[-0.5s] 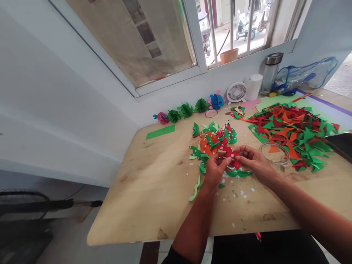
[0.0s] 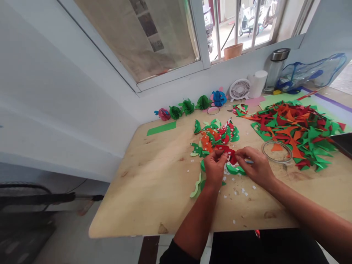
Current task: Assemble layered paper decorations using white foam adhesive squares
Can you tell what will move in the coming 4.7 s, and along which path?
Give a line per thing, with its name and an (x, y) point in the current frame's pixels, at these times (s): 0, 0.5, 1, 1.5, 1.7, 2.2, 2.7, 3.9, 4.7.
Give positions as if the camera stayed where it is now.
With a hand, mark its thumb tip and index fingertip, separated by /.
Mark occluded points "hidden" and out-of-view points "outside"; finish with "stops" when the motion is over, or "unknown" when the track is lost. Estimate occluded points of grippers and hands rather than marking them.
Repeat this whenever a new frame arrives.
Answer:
left hand: (228, 153)/(227, 153) (233, 156)/(232, 155) (234, 157)/(234, 157) stops

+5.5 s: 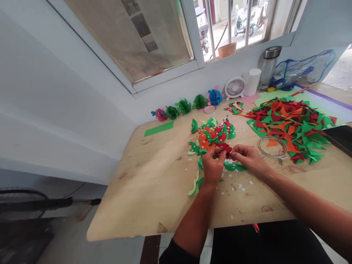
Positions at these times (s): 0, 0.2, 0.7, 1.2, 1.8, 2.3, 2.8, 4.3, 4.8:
red wavy paper cutout: (225, 148) (222, 149) (219, 148) (232, 155) (231, 159) (228, 154) (230, 153) (222, 153) (219, 152)
small metal thread snips: hidden (232, 155) (231, 154) hidden hidden (248, 155) (244, 156) hidden (231, 154)
left hand: (226, 152)/(226, 151) (220, 148)/(218, 148) (217, 147)/(216, 148) (232, 155)/(231, 155) (224, 148)/(224, 151) (220, 147)/(220, 148) (228, 151)/(229, 151) (211, 145)/(211, 147) (207, 145)/(206, 146)
right hand: (229, 153)/(231, 158) (230, 153)/(230, 160) (231, 151)/(231, 157) (230, 152)/(231, 155) (228, 157)/(230, 159) (236, 151)/(234, 152) (230, 154)/(232, 159) (231, 163)/(237, 170) (234, 157)/(236, 160)

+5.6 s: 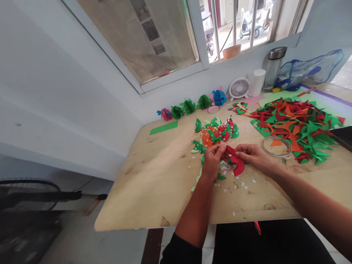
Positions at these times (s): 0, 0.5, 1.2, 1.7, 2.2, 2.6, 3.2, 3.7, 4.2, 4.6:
red wavy paper cutout: (235, 160) (235, 160) (236, 154) (238, 151) (243, 144) (244, 143) (247, 142) (247, 152) (244, 154) (243, 154)
green wavy paper cutout: hidden hidden hidden hidden (211, 168) (210, 166) (216, 157) (242, 150) (241, 155) (243, 156)
left hand: (227, 146)/(229, 150) (232, 152)/(230, 148) (235, 153)/(233, 150) (234, 153)/(236, 149) (208, 150)/(212, 146) (203, 166)/(208, 165) (210, 157)/(214, 155) (243, 155)/(239, 143) (241, 155)/(241, 147) (241, 156)/(244, 148)
right hand: (232, 154)/(233, 158) (232, 155)/(232, 157) (235, 148)/(235, 151) (236, 152)/(238, 154) (243, 142)/(245, 143) (244, 141)/(245, 143) (247, 141)/(244, 139) (245, 147)/(239, 145) (243, 148)/(237, 148) (242, 148)/(237, 149)

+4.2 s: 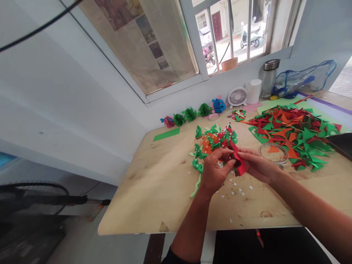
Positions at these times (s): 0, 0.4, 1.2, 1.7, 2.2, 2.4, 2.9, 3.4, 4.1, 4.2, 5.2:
red wavy paper cutout: (239, 160) (238, 160) (248, 144) (249, 142) (247, 143) (247, 144) (245, 145) (243, 146) (240, 154) (239, 155) (234, 154)
red paper cutout with foam squares: hidden hidden (222, 138) (223, 139) (222, 142) (223, 145) (225, 157) (230, 155) (234, 152) (235, 153) (232, 154)
left hand: (235, 161)/(235, 153) (235, 162)/(238, 154) (214, 157)/(216, 155) (220, 141)/(217, 141) (214, 144)/(214, 146) (217, 149)/(216, 151) (215, 152)/(217, 155) (229, 161)/(227, 160) (232, 152)/(232, 145) (237, 156)/(233, 147) (233, 158)/(233, 152)
right hand: (237, 155)/(232, 154) (236, 155)/(232, 156) (248, 140)/(248, 141) (250, 139)/(250, 140) (247, 141)/(248, 142) (246, 141)/(247, 143) (244, 142)/(244, 142) (243, 143)/(243, 144) (238, 148)/(235, 147) (237, 149)/(233, 148) (233, 152)/(230, 148)

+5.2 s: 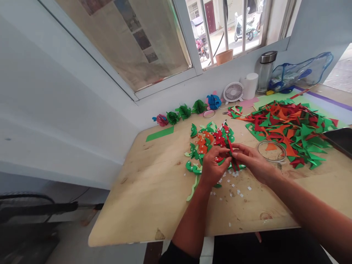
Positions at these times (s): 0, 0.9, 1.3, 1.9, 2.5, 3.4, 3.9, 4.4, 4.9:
left hand: (231, 159)/(231, 153) (229, 159)/(229, 153) (229, 159)/(229, 153) (230, 159)/(230, 152) (231, 159)/(230, 152) (228, 157)/(226, 152) (230, 157)/(230, 151) (193, 170)/(199, 167) (193, 172)/(195, 169)

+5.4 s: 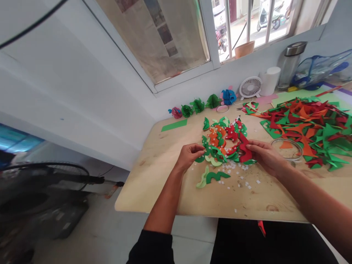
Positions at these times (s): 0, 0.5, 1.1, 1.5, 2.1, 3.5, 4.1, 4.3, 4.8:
red wavy paper cutout: (245, 149) (247, 146) (240, 145) (239, 146) (238, 145) (243, 148) (239, 147) stops
green wavy paper cutout: (201, 157) (239, 149) (244, 150) (243, 151) (242, 151) (250, 172) (246, 155) (245, 151) (243, 150)
left hand: (207, 153)/(206, 151) (239, 148)/(235, 144) (243, 149)/(238, 151) (243, 149)/(238, 151) (241, 148)/(237, 150) (247, 174)/(242, 174) (242, 154)/(238, 156) (242, 150)/(238, 153) (241, 147)/(237, 151)
right hand: (244, 147)/(243, 145) (244, 145)/(243, 144) (242, 146)/(238, 146) (241, 147)/(237, 147) (241, 148)/(236, 147) (243, 146)/(242, 146) (242, 145)/(239, 146) stops

